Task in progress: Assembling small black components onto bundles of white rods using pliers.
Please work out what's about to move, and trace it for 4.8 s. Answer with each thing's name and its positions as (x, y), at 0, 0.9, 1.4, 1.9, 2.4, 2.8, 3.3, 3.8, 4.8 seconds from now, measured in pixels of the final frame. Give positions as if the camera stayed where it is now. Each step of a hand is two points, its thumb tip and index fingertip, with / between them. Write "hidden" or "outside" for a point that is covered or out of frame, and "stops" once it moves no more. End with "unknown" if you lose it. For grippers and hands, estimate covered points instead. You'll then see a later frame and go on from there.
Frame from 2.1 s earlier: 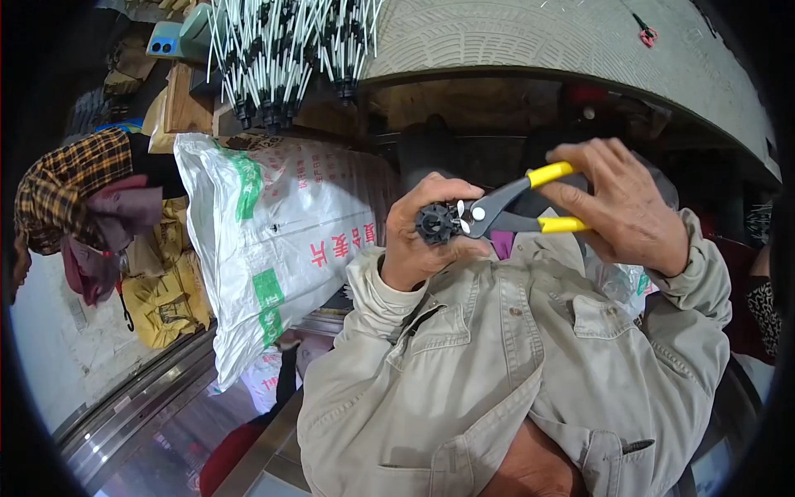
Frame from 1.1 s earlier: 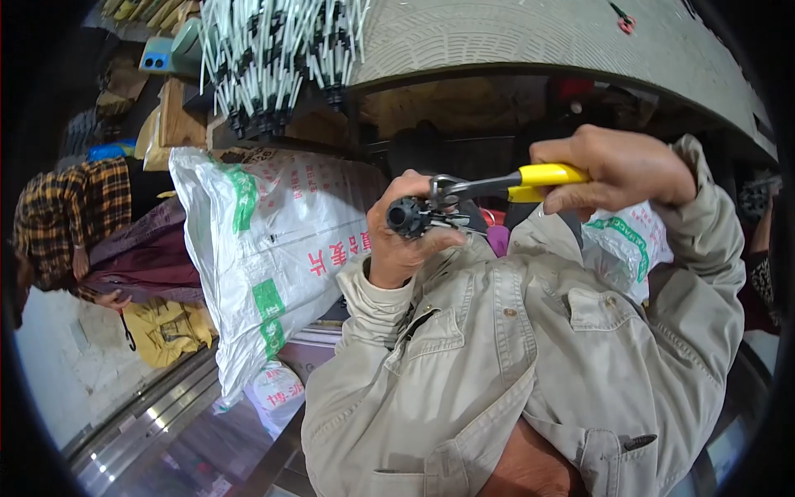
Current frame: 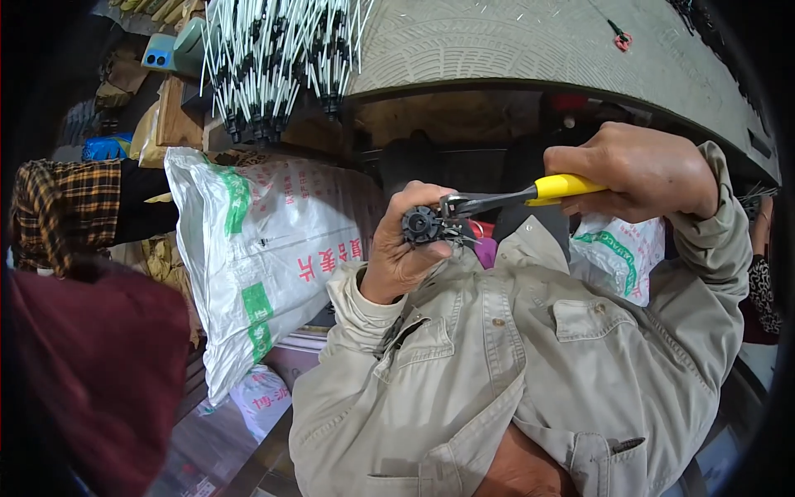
yellow-handled pliers: (522, 195) (544, 31) (566, 60) stops
white rod assembly with black tips: (432, 227) (331, 237) (436, 246) (457, 227) (491, 254) (486, 276) (474, 281) (470, 285) (466, 282)
left hand: (452, 262)/(441, 191) (227, 261)/(249, 208) (346, 216)/(370, 200) (385, 219)/(407, 188) (469, 271)/(455, 240) (411, 306)/(478, 248) (426, 210)/(433, 205) (453, 274)/(449, 258) (449, 254)/(451, 235)
right hand: (576, 217)/(570, 187) (561, 55)/(569, 37) (439, 261)/(406, 220) (453, 263)/(446, 216) (478, 251)/(462, 224) (492, 275)/(496, 257) (504, 312)/(507, 300) (486, 294)/(496, 290) (467, 265)/(485, 266)

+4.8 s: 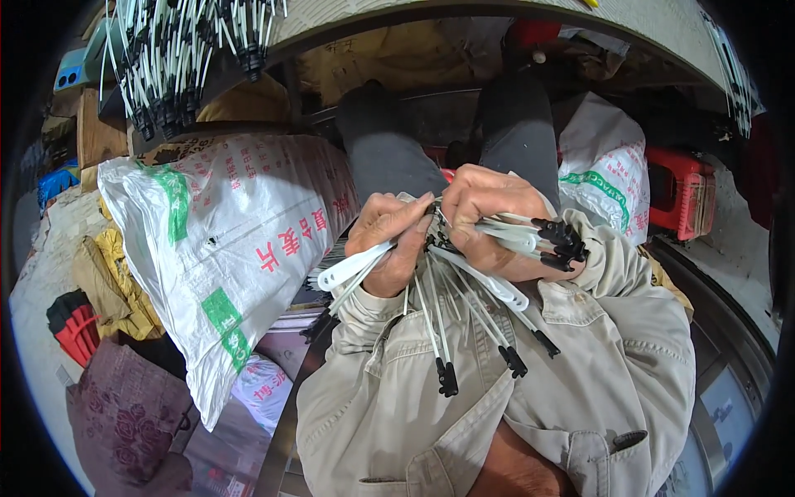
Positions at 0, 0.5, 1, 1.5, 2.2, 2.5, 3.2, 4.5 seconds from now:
white rod assembly with black tips: (453, 255) (446, 250) (395, 218) (404, 237) (407, 251) (408, 217) (401, 224) (458, 258)
left hand: (426, 218)/(426, 195) (436, 221)/(435, 210) (386, 189)/(394, 192) (402, 215)/(389, 223) (426, 267)/(410, 251) (410, 232)/(413, 200) (415, 237)/(422, 196) (459, 255)/(462, 210)
right hand: (454, 235)/(476, 234) (442, 192)/(472, 197) (407, 247)/(422, 190) (413, 256)/(424, 226) (439, 251)/(439, 208) (443, 237)/(422, 185) unknown

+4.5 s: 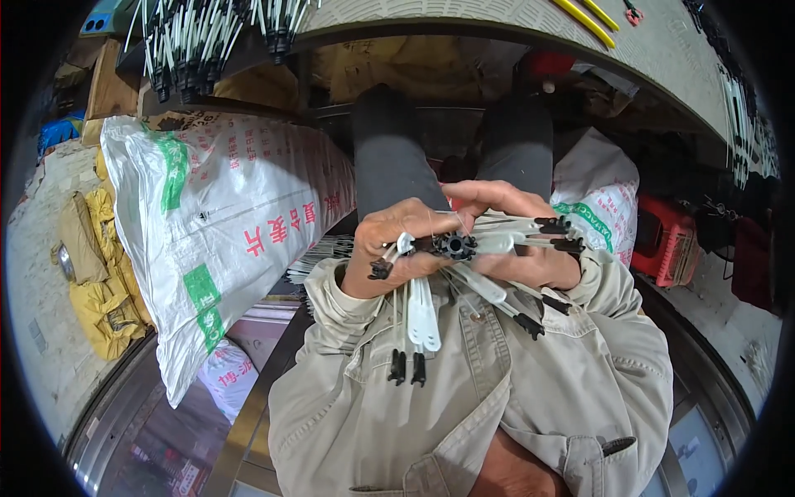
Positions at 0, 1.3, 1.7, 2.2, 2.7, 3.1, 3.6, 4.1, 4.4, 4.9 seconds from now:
white rod assembly with black tips: (447, 267) (439, 255) (437, 260) (438, 265) (442, 271) (447, 274) (446, 265) (430, 169) (403, 185) (444, 195)
black notched plastic hub: (455, 246) (442, 231) (439, 237) (447, 246) (453, 257) (457, 262) (457, 253) (438, 147) (407, 187) (448, 210)
left hand: (447, 265)/(457, 221) (434, 256)/(423, 228) (432, 258)/(429, 221) (436, 264)/(420, 215) (431, 264)/(430, 231) (433, 255)/(429, 244) (430, 253)/(429, 245) (277, 217)/(253, 181) (416, 212)/(368, 165) (447, 220)/(439, 182)
right hand: (479, 254)/(452, 193) (459, 255)/(450, 219) (450, 258)/(458, 221) (463, 272)/(460, 227) (469, 273)/(460, 238) (476, 277)/(465, 245) (472, 268)/(464, 229) (437, 174)/(445, 147) (415, 202)/(427, 172) (467, 232)/(459, 197)

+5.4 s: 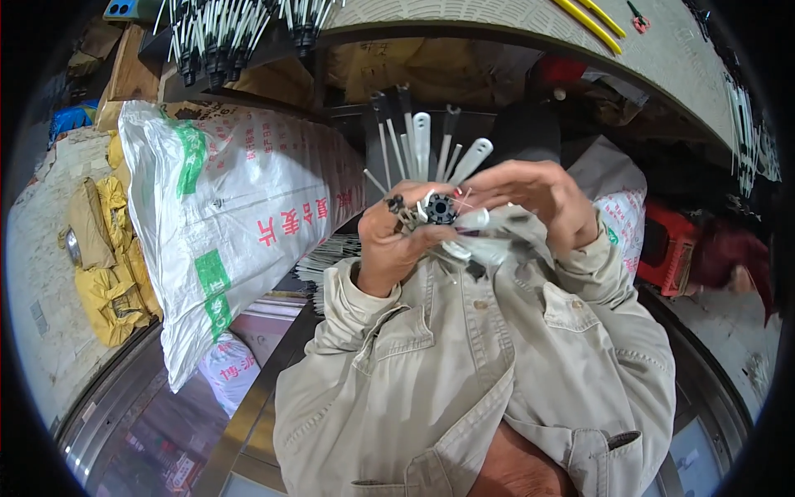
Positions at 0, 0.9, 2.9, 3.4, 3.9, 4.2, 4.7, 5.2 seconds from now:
yellow-handled pliers: (589, 20) hidden (534, 152) (495, 183) (510, 234) (498, 195) (508, 192) (501, 206)
white rod assembly with black tips: (435, 199) (446, 240) (415, 204) (416, 217) (425, 232) (421, 219) (428, 215) (414, 213)
black notched plastic hub: (440, 209) (447, 241) (403, 202) (408, 214) (418, 227) (413, 216) (421, 214) (409, 212)
left hand: (459, 234)/(447, 192) (472, 253)/(459, 215) (467, 235)/(447, 173) (462, 246)/(447, 175) (456, 272)/(456, 199) (465, 243)/(446, 179) (469, 241)/(461, 175) (458, 249)/(450, 183)
right hand: (532, 225)/(479, 187) (460, 243)/(462, 233) (517, 107)/(508, 106) (517, 180)/(507, 149) (534, 237)/(494, 230) (531, 201)/(519, 174) (527, 221)/(530, 180) (530, 251)/(511, 180)

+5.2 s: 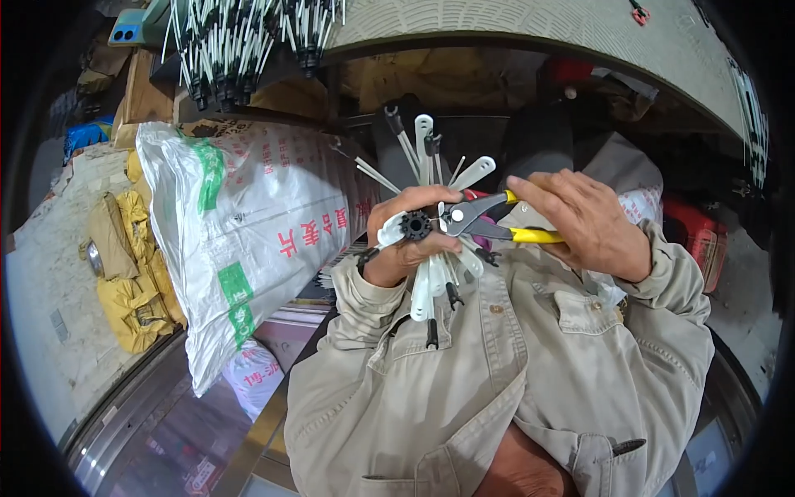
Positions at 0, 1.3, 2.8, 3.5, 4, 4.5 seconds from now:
yellow-handled pliers: (503, 217) (499, 204) (525, 142) (590, 8) (599, 6) (611, 11)
white rod assembly with black tips: (420, 227) (434, 232) (380, 177) (233, 6) hidden hidden
black notched plastic hub: (415, 226) (427, 232) (383, 188) hidden hidden hidden
left hand: (464, 260)/(453, 197) (475, 253)/(449, 197) (405, 205)/(389, 162) outside unknown
right hand: (536, 259)/(512, 191) (511, 211)/(511, 193) (538, 177)/(548, 148) (605, 32)/(622, 22) (619, 43)/(632, 42) (550, 107)/(549, 102)

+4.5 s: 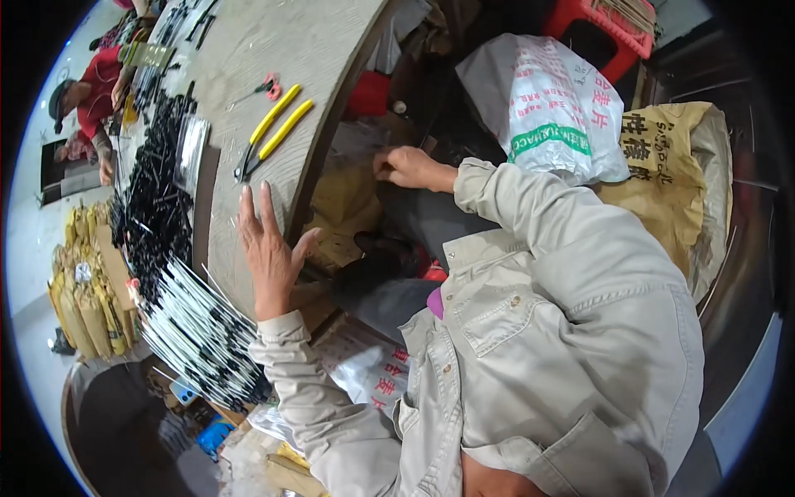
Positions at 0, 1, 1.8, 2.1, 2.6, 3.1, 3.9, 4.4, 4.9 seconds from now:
large bundle of white rod assemblies: (205, 335) (205, 335) (205, 335) (205, 335) (205, 335) (205, 335) (214, 317) (215, 311) (256, 301)
white tying strap: hidden hidden (390, 239) (382, 292) (374, 317) (275, 409) (198, 316) (198, 311) (274, 330)
left hand: (311, 230)/(267, 187) (319, 215)/(273, 177) (434, 269)/(438, 248) (414, 343)/(416, 319) (371, 410)/(367, 397) (280, 454)/(276, 433) (199, 348)/(211, 342) (208, 344)/(209, 335) (244, 362)/(250, 346)
right hand: (381, 176)/(378, 171) (390, 121)/(384, 117) (462, 301)/(468, 301) (418, 291)/(426, 300) (373, 360)/(376, 376) (248, 381)/(276, 389) (217, 261)/(231, 269) (212, 268)/(230, 272) (265, 265)/(274, 269)

